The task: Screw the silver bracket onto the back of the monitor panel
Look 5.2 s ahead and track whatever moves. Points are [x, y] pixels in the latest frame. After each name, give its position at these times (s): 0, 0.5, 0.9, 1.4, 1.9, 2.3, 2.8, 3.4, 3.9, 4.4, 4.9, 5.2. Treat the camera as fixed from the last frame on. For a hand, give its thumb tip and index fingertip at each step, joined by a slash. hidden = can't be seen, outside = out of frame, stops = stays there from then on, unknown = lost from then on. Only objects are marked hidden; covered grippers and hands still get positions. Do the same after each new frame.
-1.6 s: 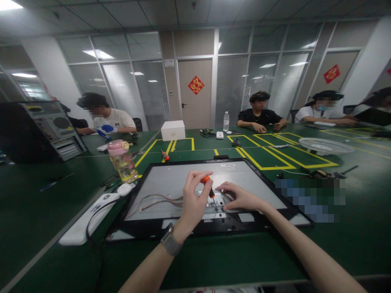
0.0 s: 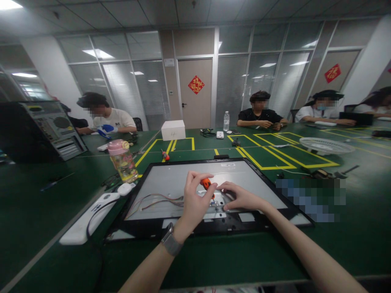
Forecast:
left hand: [212, 183]/[213, 178] [210, 180]/[213, 171] [209, 180]/[211, 169] [211, 181]/[213, 174] [207, 180]/[211, 170] [210, 181]/[213, 173] [209, 181]/[213, 173] [207, 181]/[211, 170] [207, 180]/[212, 171] [208, 180]/[211, 172] [206, 180]/[210, 171] [209, 180]/[211, 168]

